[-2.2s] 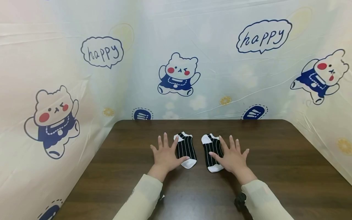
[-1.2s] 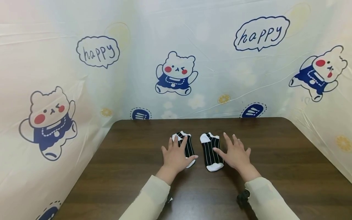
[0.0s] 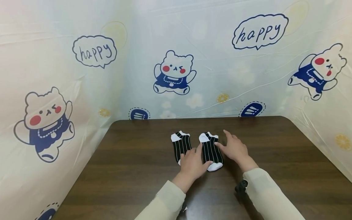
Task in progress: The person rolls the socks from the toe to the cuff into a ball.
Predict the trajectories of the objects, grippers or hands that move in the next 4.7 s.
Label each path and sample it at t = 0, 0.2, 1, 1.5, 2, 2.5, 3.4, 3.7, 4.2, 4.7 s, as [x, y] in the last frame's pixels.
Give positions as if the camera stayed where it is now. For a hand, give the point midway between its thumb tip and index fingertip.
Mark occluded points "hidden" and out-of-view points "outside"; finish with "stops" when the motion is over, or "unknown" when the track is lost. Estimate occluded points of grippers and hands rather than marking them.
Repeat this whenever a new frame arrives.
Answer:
black striped sock with white heel and toe: [211, 151] [211, 151] [211, 151] [211, 151] [211, 151] [211, 151] [212, 151] [211, 150] [210, 145] [206, 141]
left hand: [201, 152] [203, 153] [204, 155] [206, 156] [202, 158] [203, 163] [204, 166] [203, 166] [203, 163] [199, 160]
right hand: [216, 137] [215, 136] [214, 135] [214, 135] [213, 139] [213, 142] [214, 143] [214, 141] [213, 135] [209, 131]

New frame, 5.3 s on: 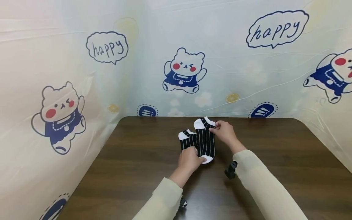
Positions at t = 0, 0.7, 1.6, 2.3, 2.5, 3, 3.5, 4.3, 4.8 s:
black striped sock with white heel and toe: [205, 140] [196, 141] [190, 143] [189, 145] stops
left hand: [196, 159] [188, 159] [183, 161] [183, 162] [183, 162] [183, 163] [183, 164] [182, 162] [178, 153]
right hand: [208, 129] [198, 128] [192, 131] [191, 134] [191, 135] [190, 136] [191, 139] [191, 138] [195, 130]

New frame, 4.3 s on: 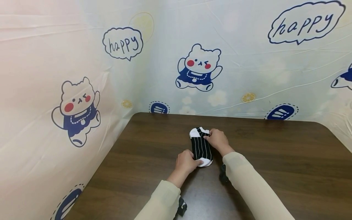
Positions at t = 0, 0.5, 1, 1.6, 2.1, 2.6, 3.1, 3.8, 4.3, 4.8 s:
left hand: [193, 161] [190, 152] [189, 149] [193, 151] [195, 157] [196, 162] stops
right hand: [203, 138] [207, 129] [209, 129] [210, 132] [208, 139] [205, 149] [202, 158] [201, 164] [203, 163] [203, 161]

